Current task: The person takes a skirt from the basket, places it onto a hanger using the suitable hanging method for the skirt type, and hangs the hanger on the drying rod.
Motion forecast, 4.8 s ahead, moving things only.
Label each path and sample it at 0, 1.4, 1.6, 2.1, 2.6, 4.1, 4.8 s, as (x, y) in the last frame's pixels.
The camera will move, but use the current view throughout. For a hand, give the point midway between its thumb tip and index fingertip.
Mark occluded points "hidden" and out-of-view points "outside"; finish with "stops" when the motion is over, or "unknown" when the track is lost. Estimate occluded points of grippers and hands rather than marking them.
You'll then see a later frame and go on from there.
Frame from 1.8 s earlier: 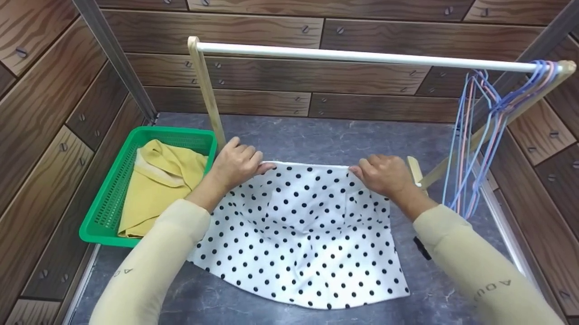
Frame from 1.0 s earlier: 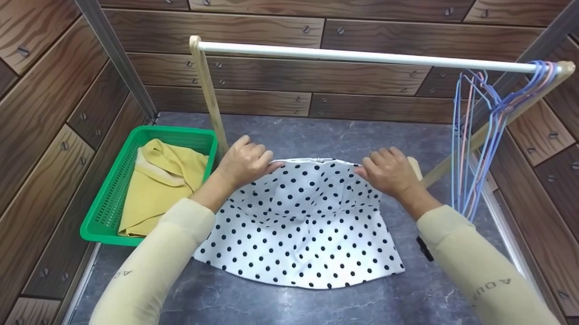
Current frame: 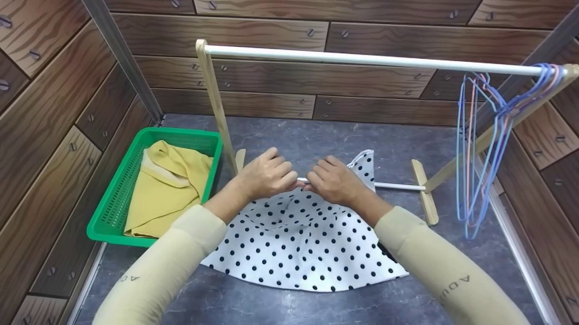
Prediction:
white polka-dot skirt: (306, 230) (324, 236) (324, 236) (329, 235) (336, 224) (338, 200) (335, 205)
left hand: (303, 183) (314, 184) (314, 183) (301, 180) (276, 183) (258, 153) (252, 158)
right hand: (317, 187) (327, 177) (327, 177) (343, 168) (365, 152) (411, 139) (400, 151)

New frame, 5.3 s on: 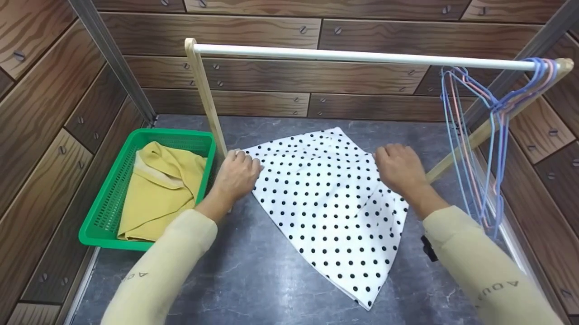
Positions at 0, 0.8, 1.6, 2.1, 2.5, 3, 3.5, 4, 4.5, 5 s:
white polka-dot skirt: (330, 203) (330, 203) (330, 203) (329, 205) (324, 206) (314, 205) (300, 200) (295, 200) stops
left hand: (265, 171) (296, 207) (324, 235) (325, 245) (309, 239) (297, 240) (296, 273) (283, 281) (278, 281) (278, 236)
right hand: (386, 163) (388, 193) (394, 219) (394, 225) (386, 237) (364, 242) (342, 245) (355, 235) (364, 239) (359, 238)

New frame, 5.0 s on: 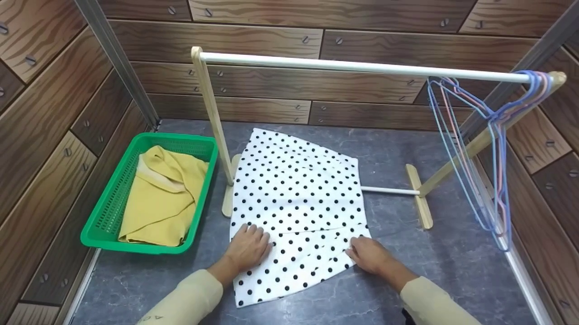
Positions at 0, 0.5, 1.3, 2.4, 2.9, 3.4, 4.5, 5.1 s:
left hand: (275, 245) (268, 241) (265, 242) (233, 160) (223, 124) stops
right hand: (356, 254) (356, 255) (360, 249) (368, 238) (369, 233) (378, 216) (467, 154) (503, 155)

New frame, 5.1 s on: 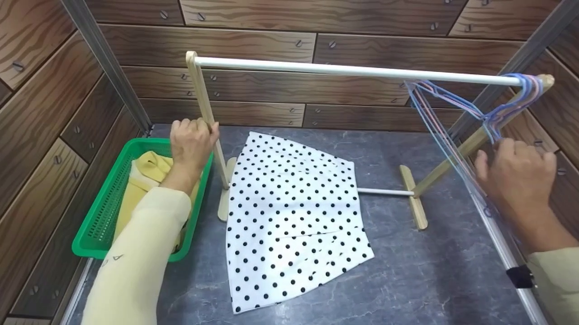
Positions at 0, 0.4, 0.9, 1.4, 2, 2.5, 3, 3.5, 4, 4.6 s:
light blue wire hanger: (461, 140) (453, 140) (449, 143) (441, 148) (421, 167) (409, 178) (397, 179) (391, 190) (385, 199) (383, 205)
left hand: (220, 132) (220, 133) (220, 133) (220, 133) (220, 133) (218, 132) (230, 159) (254, 178) (303, 211) (349, 264)
right hand: (497, 158) (504, 160) (489, 165) (478, 169) (453, 189) (436, 196) (428, 195) (416, 203) (406, 211) (402, 220)

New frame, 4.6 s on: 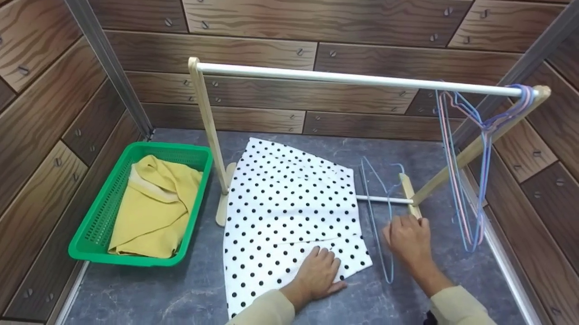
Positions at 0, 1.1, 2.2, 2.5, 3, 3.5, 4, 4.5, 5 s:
white polka-dot skirt: (289, 224) (289, 223) (280, 210) (281, 209) (283, 211) (286, 215) (285, 220) stops
light blue wire hanger: (382, 213) (376, 213) (366, 212) (357, 207) (358, 207) (353, 205) (349, 213) (343, 217) (340, 219)
left hand: (347, 273) (348, 259) (335, 228) (335, 227) (343, 243) (350, 258) (336, 233) (345, 187) (339, 193)
right hand: (401, 228) (389, 226) (379, 216) (372, 211) (367, 210) (361, 214) (358, 226) (352, 230) (349, 235)

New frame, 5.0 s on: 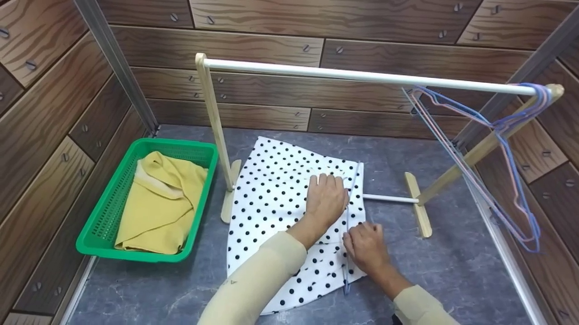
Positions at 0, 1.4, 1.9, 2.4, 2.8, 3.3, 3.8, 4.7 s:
light blue wire hanger: (348, 218) (352, 222) (345, 226) (349, 225) (341, 225) (340, 224) (337, 223) (341, 225)
left hand: (347, 192) (352, 192) (355, 190) (357, 185) (350, 185) (347, 190) (348, 189) (352, 198)
right hand: (357, 235) (368, 222) (367, 222) (366, 224) (368, 224) stops

